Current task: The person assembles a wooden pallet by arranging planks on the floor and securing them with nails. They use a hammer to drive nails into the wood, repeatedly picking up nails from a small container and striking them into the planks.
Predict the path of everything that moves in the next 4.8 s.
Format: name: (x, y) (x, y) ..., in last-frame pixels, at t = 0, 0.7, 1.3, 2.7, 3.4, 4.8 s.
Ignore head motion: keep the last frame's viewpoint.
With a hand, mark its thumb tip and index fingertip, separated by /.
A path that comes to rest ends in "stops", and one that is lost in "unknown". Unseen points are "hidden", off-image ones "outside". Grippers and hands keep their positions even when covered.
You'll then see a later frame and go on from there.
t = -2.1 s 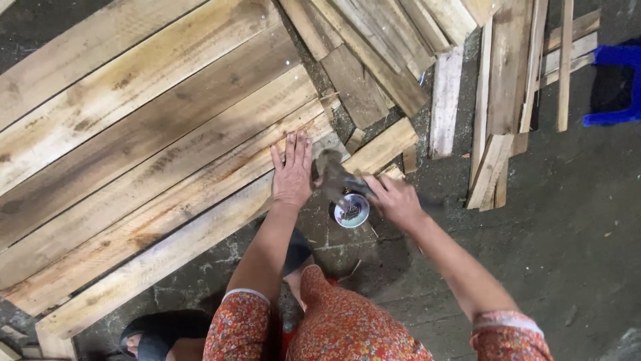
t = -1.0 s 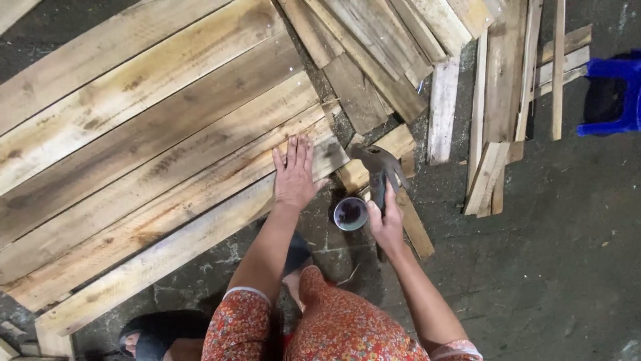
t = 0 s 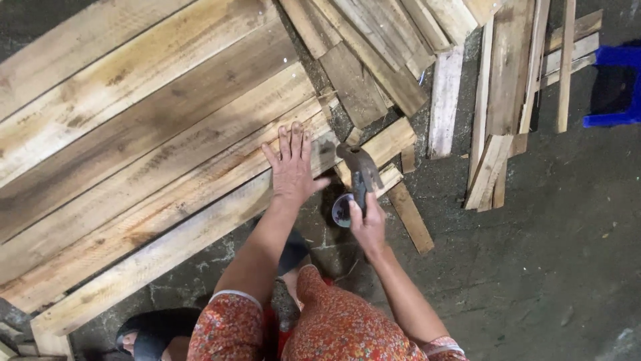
claw hammer: (361, 187) (356, 181) (357, 182) (380, 192) (381, 190) (346, 176)
left hand: (324, 178)/(308, 133) (320, 181)/(309, 136) (321, 180)/(309, 136) (319, 178)/(307, 135) (320, 160)/(311, 134) (324, 176)/(308, 139)
right hand: (345, 202)/(351, 186) (338, 196)/(350, 174) (342, 202)/(349, 193) (360, 205)/(370, 194) (364, 201)/(388, 176) (335, 189)/(349, 170)

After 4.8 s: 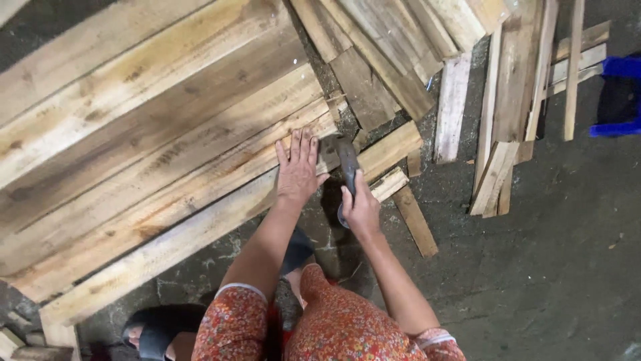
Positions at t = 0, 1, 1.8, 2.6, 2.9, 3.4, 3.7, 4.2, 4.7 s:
claw hammer: (351, 176) (368, 180) (381, 196) (407, 164) stops
left hand: (329, 176)/(315, 139) (329, 176)/(315, 139) (340, 143)/(337, 138) (282, 195)/(278, 181) (271, 212)/(261, 186) (266, 203)/(261, 186) (270, 202)/(261, 183) (299, 185)/(294, 145) (301, 188)/(294, 146)
right hand: (340, 189)/(355, 171) (349, 198)/(364, 180) (369, 207)/(389, 184) (349, 157)/(357, 137) (345, 168)/(349, 152) (341, 153)/(344, 138) (339, 150)/(341, 133) (333, 143)/(340, 128) (328, 146)/(338, 137)

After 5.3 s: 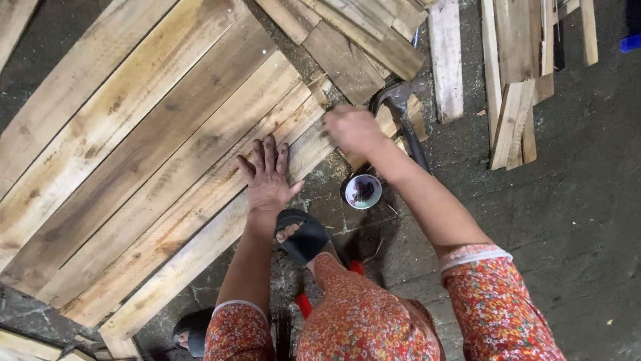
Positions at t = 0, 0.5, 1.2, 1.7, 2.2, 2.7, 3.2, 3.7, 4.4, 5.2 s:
claw hammer: (409, 132) (407, 130) (410, 135) (407, 135) (362, 174) (347, 162) (356, 172) (371, 176) (365, 162) (350, 157)
right hand: (333, 130)/(337, 131) (395, 142)/(406, 122) (345, 138)/(343, 121) (405, 153)/(414, 131) (370, 189)/(375, 177) (350, 178)/(355, 161) (355, 186)/(362, 169) (366, 177)/(364, 183) (353, 172)/(357, 166) (356, 165)/(356, 148)

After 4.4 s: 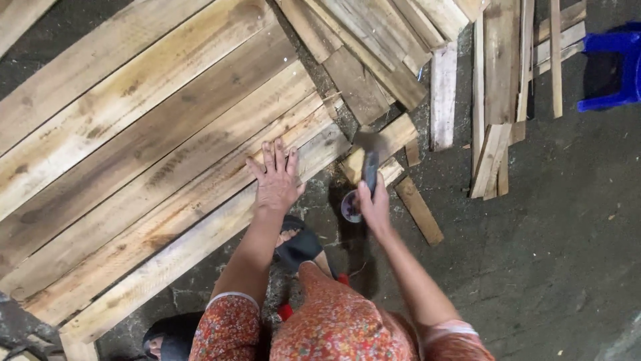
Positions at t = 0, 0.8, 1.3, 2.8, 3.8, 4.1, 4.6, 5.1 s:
claw hammer: (370, 174) (359, 168) (351, 171) (360, 174) (364, 177) (352, 169) (364, 182) (362, 159)
right hand: (357, 183)/(361, 178) (363, 176)/(364, 160) (344, 184)/(351, 170) (350, 184)/(360, 162) (356, 186)/(367, 164) (342, 180)/(351, 158) (354, 194)/(364, 169) (367, 165)/(350, 158)

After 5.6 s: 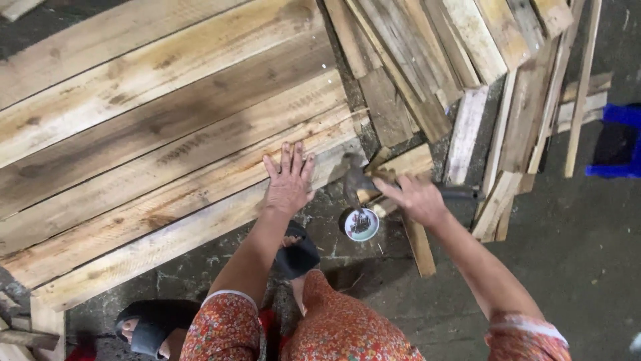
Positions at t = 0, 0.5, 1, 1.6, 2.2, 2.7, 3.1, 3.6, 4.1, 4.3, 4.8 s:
claw hammer: (381, 185) (384, 183) (377, 191) (383, 193) (411, 183) (406, 187) stops
small white bowl of nails: (361, 225) (361, 225) (361, 225) (361, 225) (361, 225) (355, 219) (427, 236) (448, 212) (449, 205) stops
left hand: (311, 192)/(312, 155) (312, 191)/(313, 156) (313, 192)/(312, 155) (312, 191)/(311, 156) (252, 189)/(242, 164) outside (249, 321)/(210, 282) (320, 200)/(329, 170) (345, 157)/(364, 136) (356, 143)/(358, 136) (359, 144)/(350, 136)
right hand: (393, 186)/(376, 180) (386, 190)/(374, 178) (371, 201)/(388, 181) (367, 201)/(395, 183) (409, 199)/(427, 185) (370, 216)/(371, 208) (437, 242)/(433, 242) (450, 224)/(448, 221) (388, 174)/(389, 160) (358, 160)/(358, 139) (353, 155)/(353, 134)

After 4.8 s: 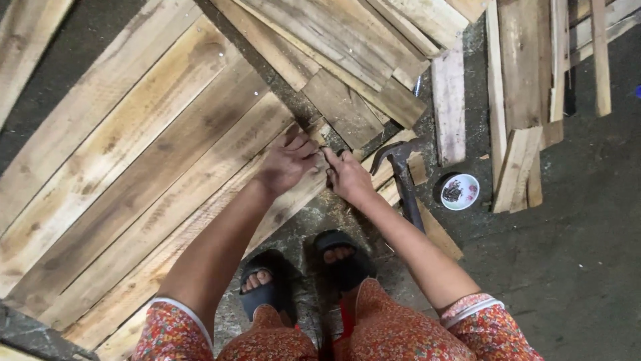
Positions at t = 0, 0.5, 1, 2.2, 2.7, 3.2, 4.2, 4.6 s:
claw hammer: (405, 183) (405, 183) (408, 183) (370, 180) (379, 182) (352, 192) (369, 196) (351, 191)
left hand: (326, 167)/(316, 160) (325, 164)/(316, 163) (321, 167)/(304, 137) (321, 168)/(296, 145) (319, 169)/(296, 145) (318, 170)/(298, 148) (321, 200)/(292, 159) (322, 199)/(295, 159)
right hand: (330, 174)/(325, 151) (333, 172)/(327, 150) (399, 194)/(421, 175) (363, 183)/(372, 159) (374, 190)/(384, 166) (338, 208)/(341, 192) (351, 217)/(358, 195) (342, 205)/(352, 182)

